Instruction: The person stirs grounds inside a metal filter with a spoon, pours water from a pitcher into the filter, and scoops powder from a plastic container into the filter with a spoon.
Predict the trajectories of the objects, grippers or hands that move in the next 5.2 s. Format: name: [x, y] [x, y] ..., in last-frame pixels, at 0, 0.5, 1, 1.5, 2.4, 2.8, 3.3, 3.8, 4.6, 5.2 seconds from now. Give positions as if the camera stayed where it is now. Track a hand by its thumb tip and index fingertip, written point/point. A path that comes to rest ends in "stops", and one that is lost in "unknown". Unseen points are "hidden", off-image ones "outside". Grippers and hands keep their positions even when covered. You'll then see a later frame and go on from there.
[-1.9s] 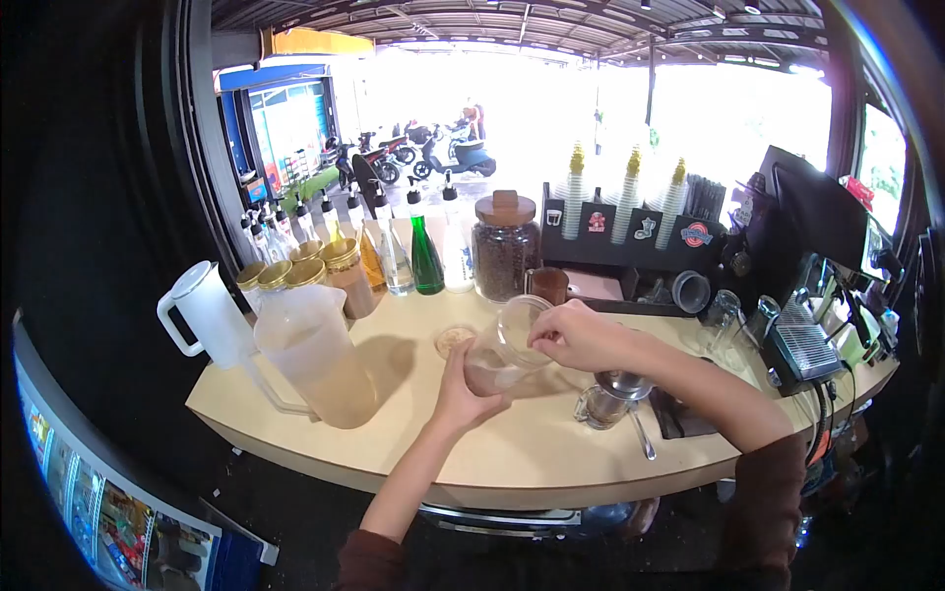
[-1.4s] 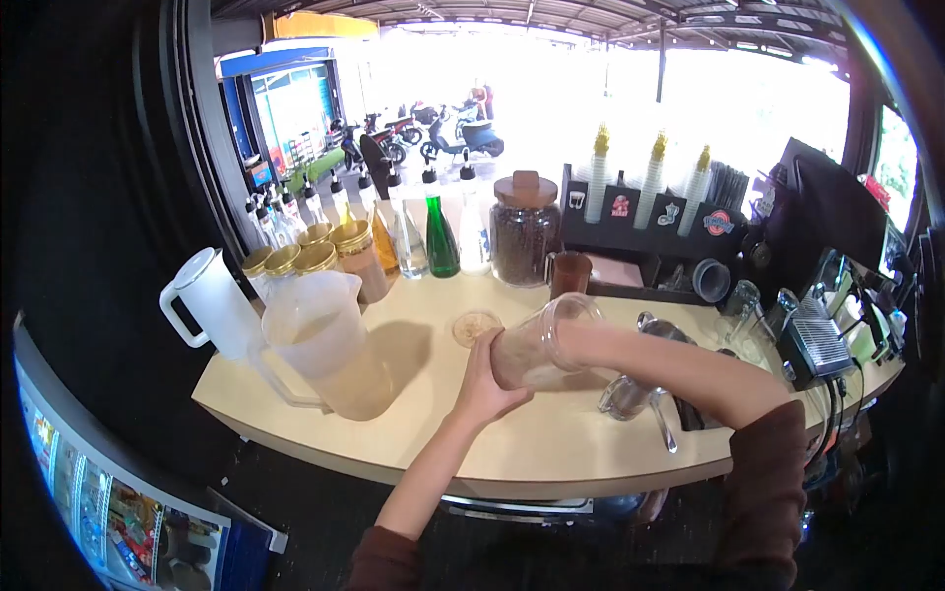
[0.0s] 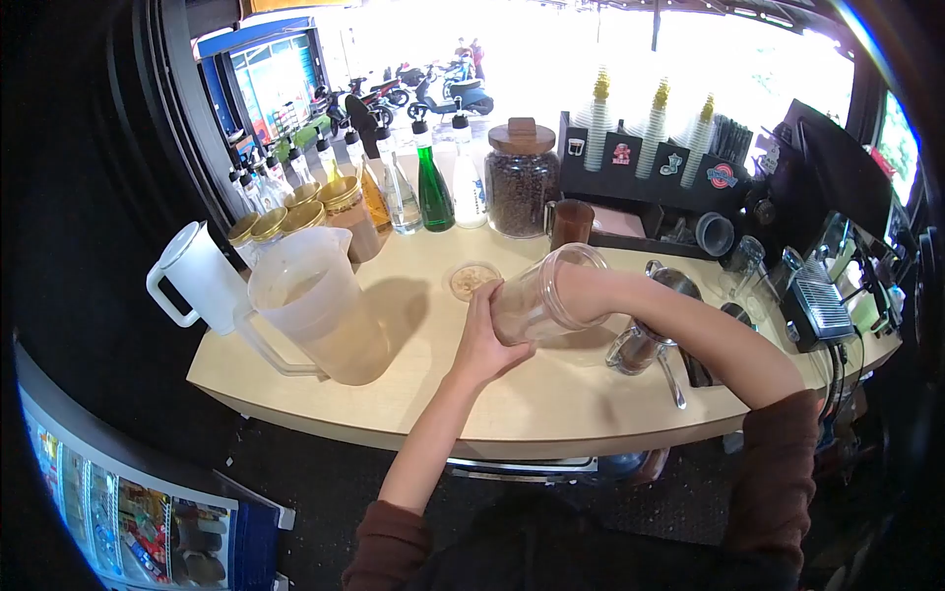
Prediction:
clear plastic container with red label: [545, 298] [541, 296] [535, 288] [540, 282] [544, 265] stops
white plastic spoon: hidden hidden [555, 297] [600, 255] [716, 279] [714, 275] [714, 272] [716, 290] [699, 285] [555, 222]
left hand: [531, 343]/[500, 282] [530, 342]/[498, 282] [528, 339]/[497, 278] [533, 338]/[496, 279] [566, 324]/[539, 291] [564, 328]/[529, 284] [565, 326]/[530, 284] [562, 328]/[526, 288] [565, 327]/[516, 285] [556, 328]/[514, 282]
right hand: [547, 319]/[539, 311] [559, 305]/[549, 303] [580, 288]/[561, 288] [631, 262]/[616, 250] [743, 298]/[735, 280] [736, 294]/[729, 273] [738, 292]/[730, 273] [742, 311]/[735, 286] [726, 304]/[716, 281] [593, 219]/[577, 215]

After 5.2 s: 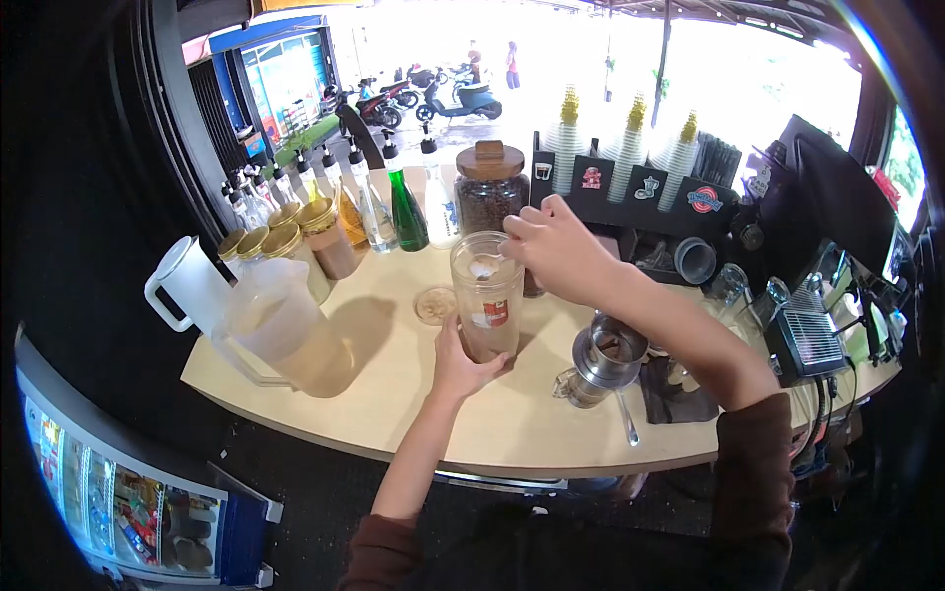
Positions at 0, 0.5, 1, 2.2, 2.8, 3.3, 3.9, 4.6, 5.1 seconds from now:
small steel pitcher: [687, 370] [687, 370] [689, 366] [671, 301] [657, 298] [659, 297] [662, 292] [663, 293] [692, 327]
left hand: [506, 358]/[467, 311] [500, 350]/[451, 307] [596, 372]/[576, 326] [614, 381]/[587, 330] stops
right hand: [532, 258]/[515, 254] [646, 301]/[633, 281] [718, 361]/[714, 366] [694, 275]/[712, 280] [674, 273]/[696, 273] [676, 271]/[699, 272] [679, 269]/[701, 272] [681, 268]/[704, 273] [720, 305]/[731, 317]

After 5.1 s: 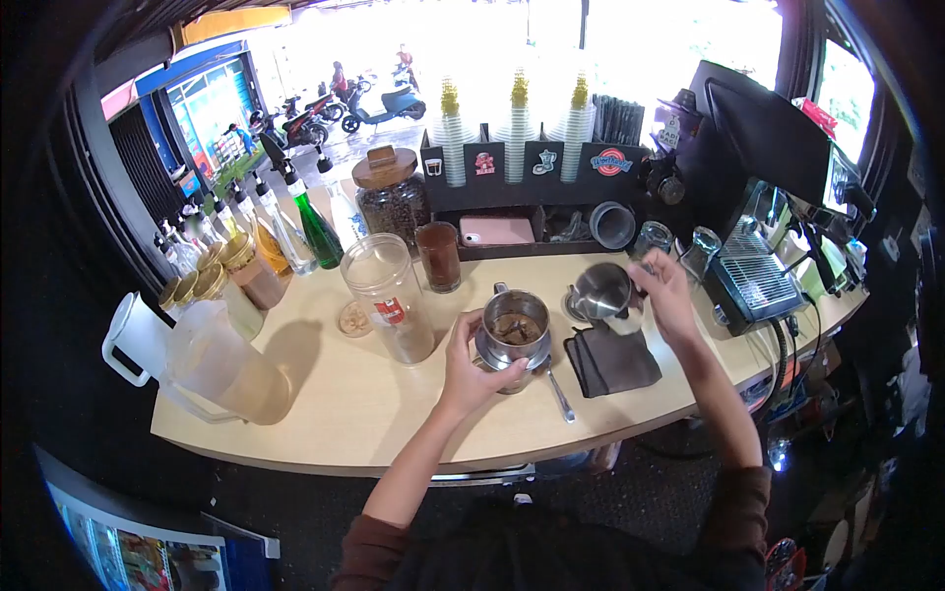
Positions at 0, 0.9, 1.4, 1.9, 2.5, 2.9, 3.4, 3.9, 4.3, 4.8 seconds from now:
small steel pitcher: [602, 294] [640, 319] stops
metal spoon: [560, 393] [558, 388] [589, 297] [529, 319] [516, 321] [523, 314] [527, 316] [528, 320] [540, 324] [540, 326]
right hand: [628, 267]/[644, 276] [563, 389]/[569, 381] [626, 327]/[622, 312] [570, 328]/[560, 316] [548, 339]/[544, 327] [561, 327]/[551, 315] [553, 327]/[550, 318] [551, 323]/[550, 318] [564, 328]/[556, 320] [555, 318]/[549, 312]

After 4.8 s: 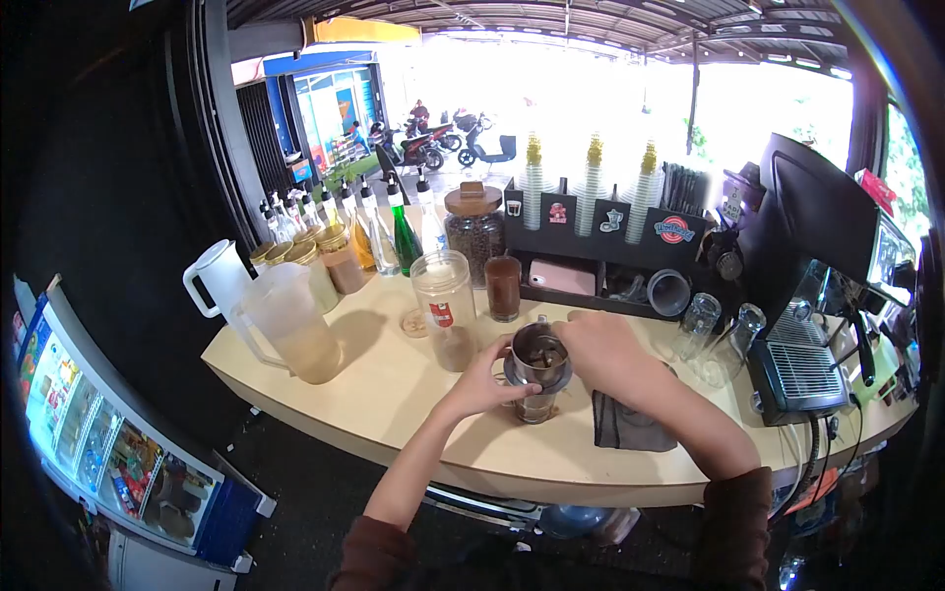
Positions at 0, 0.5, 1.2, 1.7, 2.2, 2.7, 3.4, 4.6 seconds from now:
metal spoon: [551, 347] [550, 343] [549, 348] [542, 348] [542, 352] [541, 344] [542, 341] [532, 343]
metal coffee drip filter: [539, 356] [538, 355] [539, 356] [536, 344] [534, 349] [531, 349] [532, 345] [527, 334]
left hand: [537, 392]/[523, 335] [557, 385]/[535, 331] [554, 383]/[534, 329] [547, 376]/[537, 315] [539, 383]/[534, 317] [535, 382]/[533, 312] [530, 378]/[535, 306] [540, 367]/[515, 303]
right hand: [572, 349]/[568, 344] [574, 353]/[574, 345] [572, 357]/[562, 349] [570, 365]/[560, 349] [573, 367]/[557, 354] [572, 362]/[551, 350] [576, 359]/[560, 340] [556, 371]/[555, 351]

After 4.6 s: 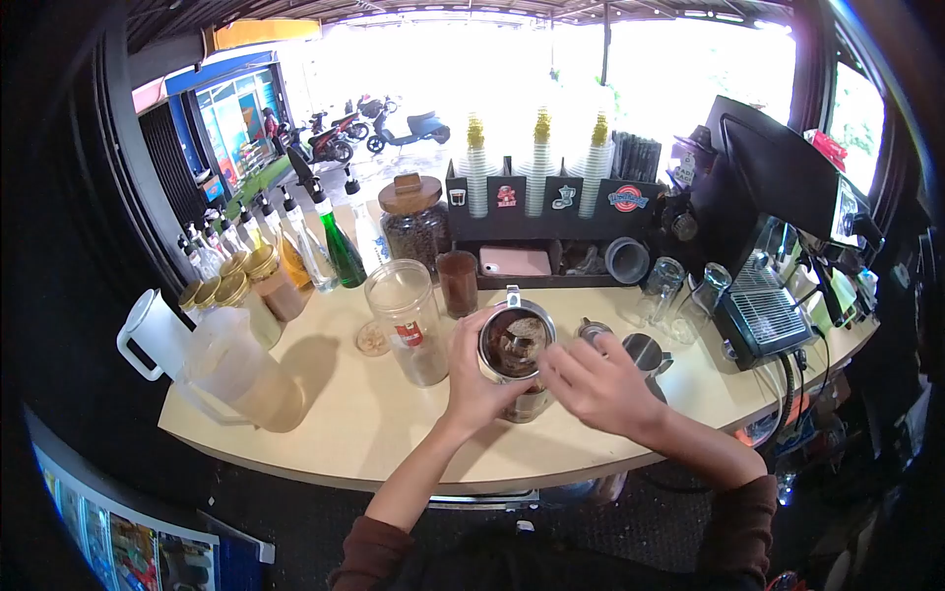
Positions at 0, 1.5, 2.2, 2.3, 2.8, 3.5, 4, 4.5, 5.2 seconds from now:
metal coffee drip filter: [515, 341] [519, 349] [533, 355] [530, 352] [515, 343] stops
left hand: [536, 373]/[498, 312] [522, 385]/[512, 312] [537, 389]/[537, 322] [535, 387]/[534, 321] [537, 377]/[502, 309] stops
right hand: [564, 379]/[559, 360] [570, 373]/[556, 364] [571, 367]/[559, 357] [576, 364]/[563, 354] [572, 363]/[555, 343] [562, 360]/[556, 340] [566, 360]/[559, 339] [565, 380]/[565, 364] [566, 372]/[545, 343]

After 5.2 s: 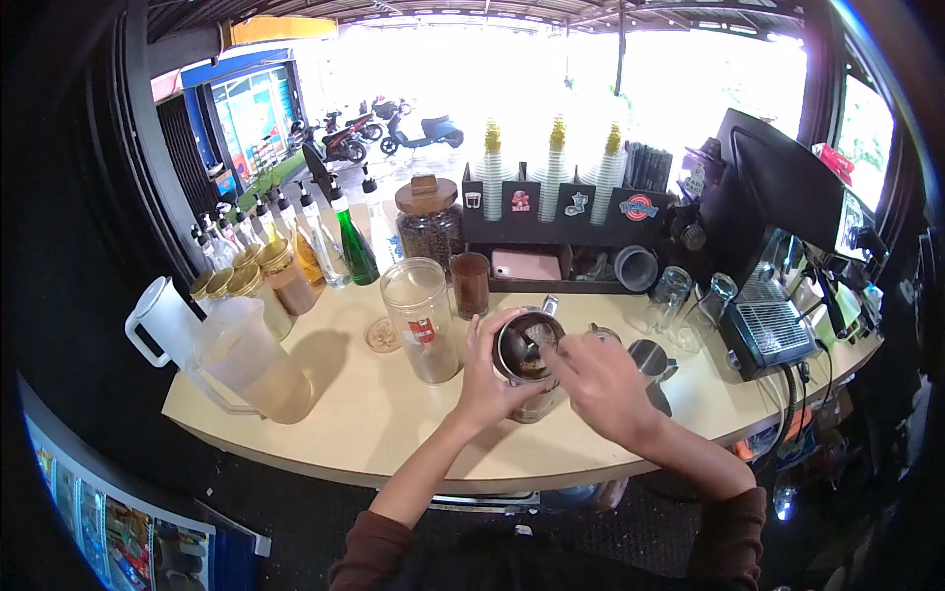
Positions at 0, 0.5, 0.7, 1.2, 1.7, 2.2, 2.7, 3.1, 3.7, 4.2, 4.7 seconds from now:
small steel pitcher: [647, 361] [647, 361] [647, 361] [647, 361] [647, 361] [647, 361] [639, 370] [633, 369] [598, 311] [574, 305] [573, 309]
metal spoon: [532, 344] [539, 352] [542, 353] [553, 347] [562, 336] [558, 360] [548, 361] [537, 358] [505, 346] [501, 338] [502, 337]
left hand: [551, 382]/[515, 314] [542, 380]/[509, 312] [545, 384]/[514, 315] [555, 387]/[527, 326] [560, 387]/[529, 325] [556, 367]/[555, 357] [545, 351]/[544, 352] [525, 350]/[518, 351] [483, 344]/[491, 346] [478, 335]/[485, 338] [477, 335]/[484, 336]
right hand: [574, 372]/[555, 342] [575, 376]/[554, 353] [583, 366]/[564, 344] [573, 353]/[570, 340] [573, 334]/[572, 327] [575, 369]/[568, 352] [665, 361]/[661, 365] [657, 354]/[662, 365] [626, 293]/[643, 296] [594, 285]/[614, 282] [594, 291]/[614, 286]

